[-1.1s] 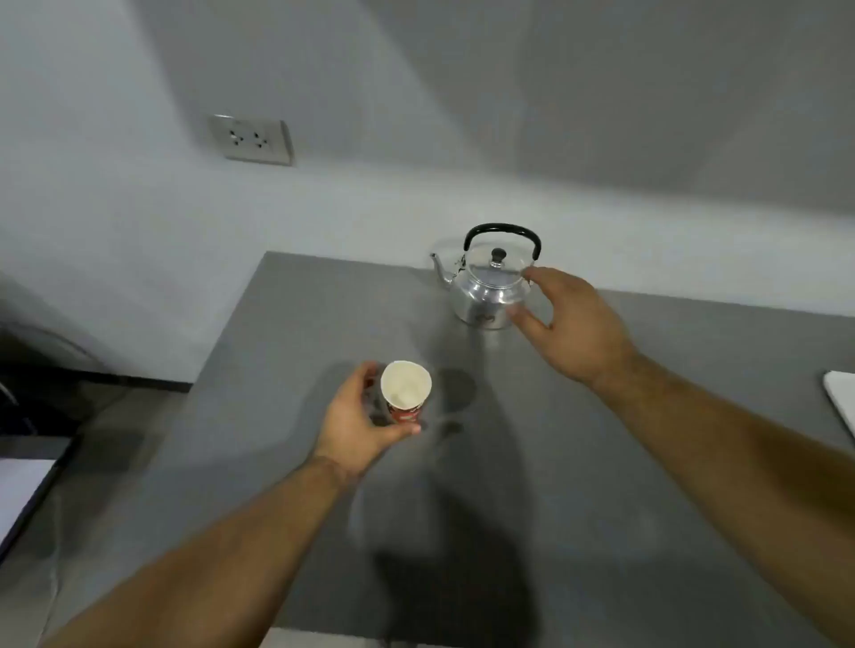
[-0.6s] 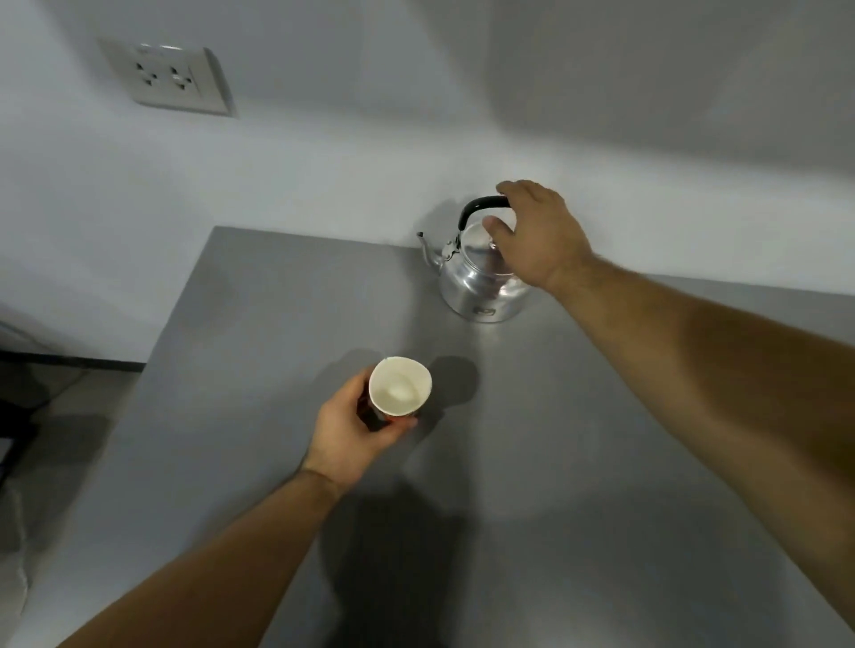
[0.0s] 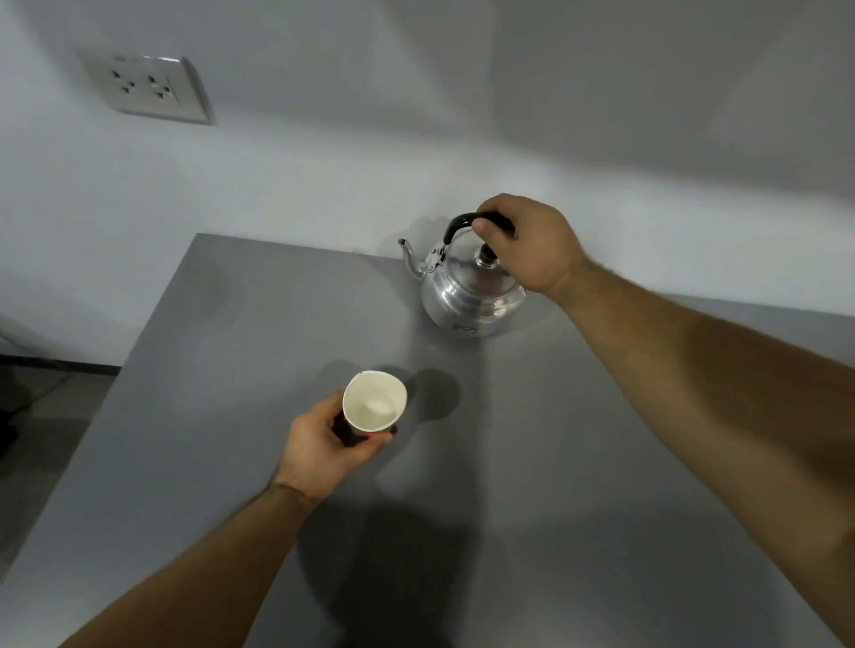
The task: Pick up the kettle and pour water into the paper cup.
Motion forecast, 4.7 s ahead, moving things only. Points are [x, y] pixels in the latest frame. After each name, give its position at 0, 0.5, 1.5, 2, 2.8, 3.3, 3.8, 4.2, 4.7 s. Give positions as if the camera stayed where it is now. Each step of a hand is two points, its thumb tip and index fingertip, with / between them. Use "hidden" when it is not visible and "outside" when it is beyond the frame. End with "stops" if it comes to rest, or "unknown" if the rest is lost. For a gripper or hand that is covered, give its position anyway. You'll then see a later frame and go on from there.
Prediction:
silver kettle with black handle: [473, 283] [506, 363] [506, 420] [502, 424] [504, 416] [505, 413] [499, 414] [498, 432] [475, 372]
right hand: [477, 220]/[476, 220] [483, 281]/[475, 283] [408, 340]/[432, 352] [394, 339]/[432, 358] [384, 345]/[426, 353] [385, 342]/[429, 346] [390, 341]/[434, 347] [414, 345]/[436, 358] [472, 300]/[465, 303]

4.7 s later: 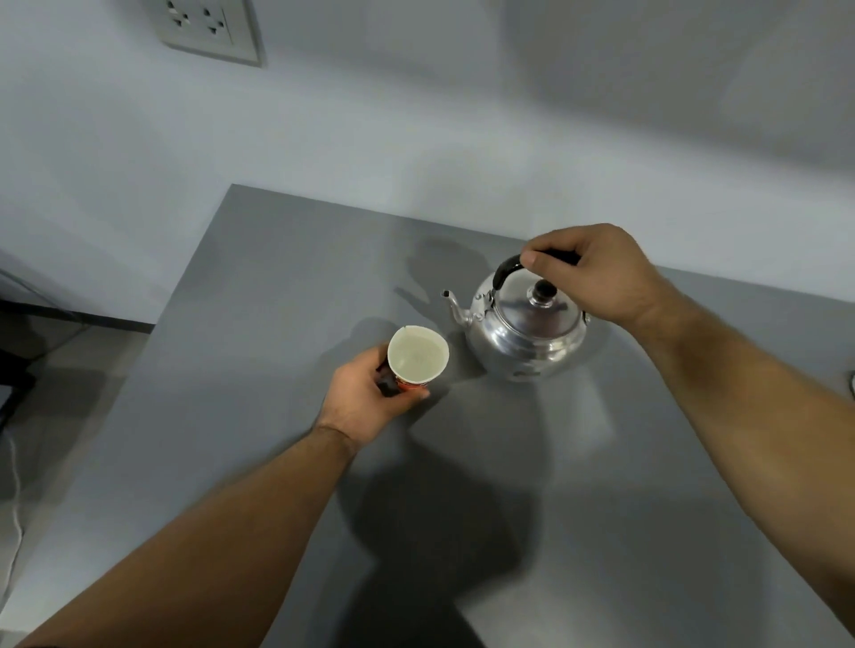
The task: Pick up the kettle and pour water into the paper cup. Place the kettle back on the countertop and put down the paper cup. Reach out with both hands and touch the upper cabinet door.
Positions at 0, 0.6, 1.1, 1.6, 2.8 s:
silver kettle with black handle: [528, 326] [508, 254] [505, 243] [527, 248] [527, 248]
left hand: [426, 396]/[414, 357] [423, 397]/[408, 350] [426, 395]/[411, 344] [403, 401]/[403, 352] unknown
right hand: [525, 257]/[518, 260] [509, 183]/[501, 188] [505, 174]/[497, 178] [534, 187]/[543, 168] unknown

